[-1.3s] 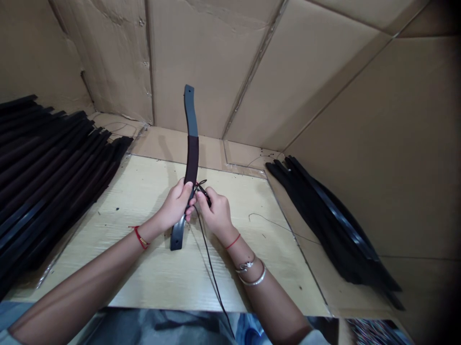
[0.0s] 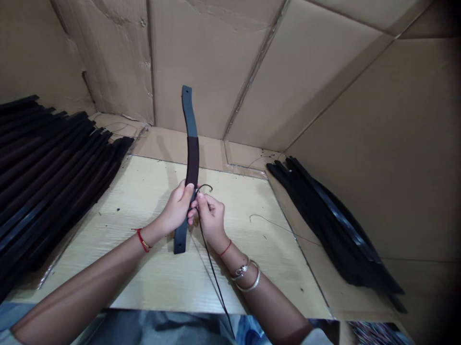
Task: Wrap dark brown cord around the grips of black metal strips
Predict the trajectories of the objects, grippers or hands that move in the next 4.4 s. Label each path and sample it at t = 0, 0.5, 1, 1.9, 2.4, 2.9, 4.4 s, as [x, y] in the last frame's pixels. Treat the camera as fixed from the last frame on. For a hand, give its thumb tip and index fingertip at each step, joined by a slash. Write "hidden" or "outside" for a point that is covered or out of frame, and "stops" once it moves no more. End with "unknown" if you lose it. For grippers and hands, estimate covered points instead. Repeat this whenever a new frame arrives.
black metal strip with cord-wrapped grip: [192, 167] [188, 168] [191, 173] [191, 176] [193, 176] [193, 175] [199, 171]
bare black metal strip: hidden hidden hidden [334, 165] [256, 186] [213, 197] [214, 187]
black thread snips: [200, 195] [218, 189] [246, 207] [246, 207] [246, 207] [246, 207] [207, 206]
dark brown cord: [211, 264] [212, 263] [215, 268] [213, 268] [212, 270] [215, 276] [218, 252]
left hand: [199, 182]/[200, 186] [196, 179]/[196, 183] [196, 185]/[198, 187] [195, 184]/[198, 188] [196, 187]/[199, 190] [196, 186]/[198, 189] [197, 198]/[204, 199]
right hand: [199, 192]/[192, 207] [216, 186]/[219, 195] [276, 198]/[282, 197] [321, 174]/[333, 173] [268, 169]/[250, 190] [211, 190]/[215, 195] [206, 211]/[208, 209]

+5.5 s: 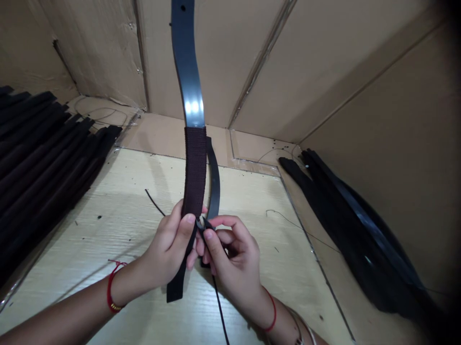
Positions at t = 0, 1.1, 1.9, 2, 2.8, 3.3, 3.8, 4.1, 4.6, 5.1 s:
black metal strip with cord-wrapped grip: [195, 171] [204, 181] [205, 185] [204, 185] [205, 192] [200, 187] [204, 192] [205, 195] [198, 192] [206, 196]
black thread snips: [207, 226] [211, 233] [210, 234] [210, 234] [211, 236] [212, 234] [212, 229] [212, 227] [207, 228] [212, 226]
left hand: [191, 213]/[203, 210] [197, 215]/[207, 210] [193, 213]/[212, 216] [191, 213]/[210, 214] [197, 223]/[211, 220] [192, 215]/[205, 216] [194, 220]/[209, 219] [201, 228]/[212, 228] [191, 215]/[207, 219] [201, 223]/[214, 237]
right hand: [206, 229]/[209, 227] [208, 233]/[221, 243] [206, 231]/[224, 244] [207, 230]/[225, 245] [206, 229]/[225, 245] stops

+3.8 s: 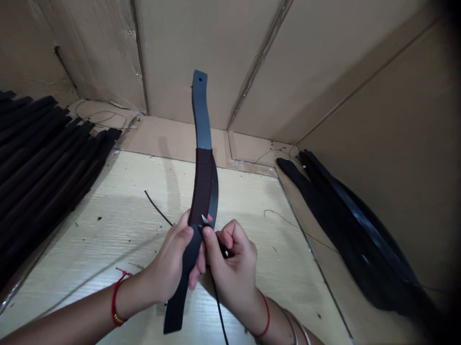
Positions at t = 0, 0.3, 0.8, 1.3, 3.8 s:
black thread snips: [209, 227] [209, 225] [205, 226] [209, 225] [260, 188]
left hand: [192, 220]/[207, 219] [199, 228]/[210, 228] [189, 215]/[205, 219] [199, 223]/[213, 237] unknown
right hand: [206, 228]/[223, 245] [206, 228]/[221, 245] [203, 229]/[218, 248] [208, 228]/[220, 247] [266, 209]/[259, 186]

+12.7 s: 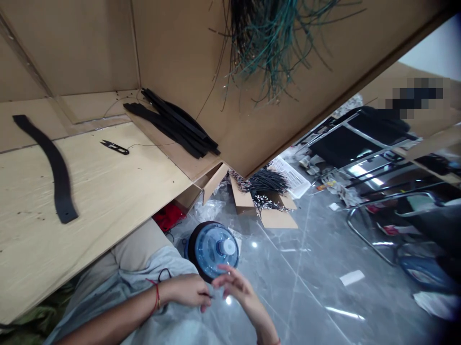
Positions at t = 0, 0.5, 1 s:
dark brown cord: [164, 275] [204, 277] [186, 269]
blue water jug wound with cord: [214, 250] [215, 246] [236, 243]
left hand: [216, 302]/[206, 303] [208, 281]/[198, 292] [177, 283]/[174, 296]
right hand: [226, 276]/[223, 265] [233, 233]/[233, 235] [255, 234]/[256, 237]

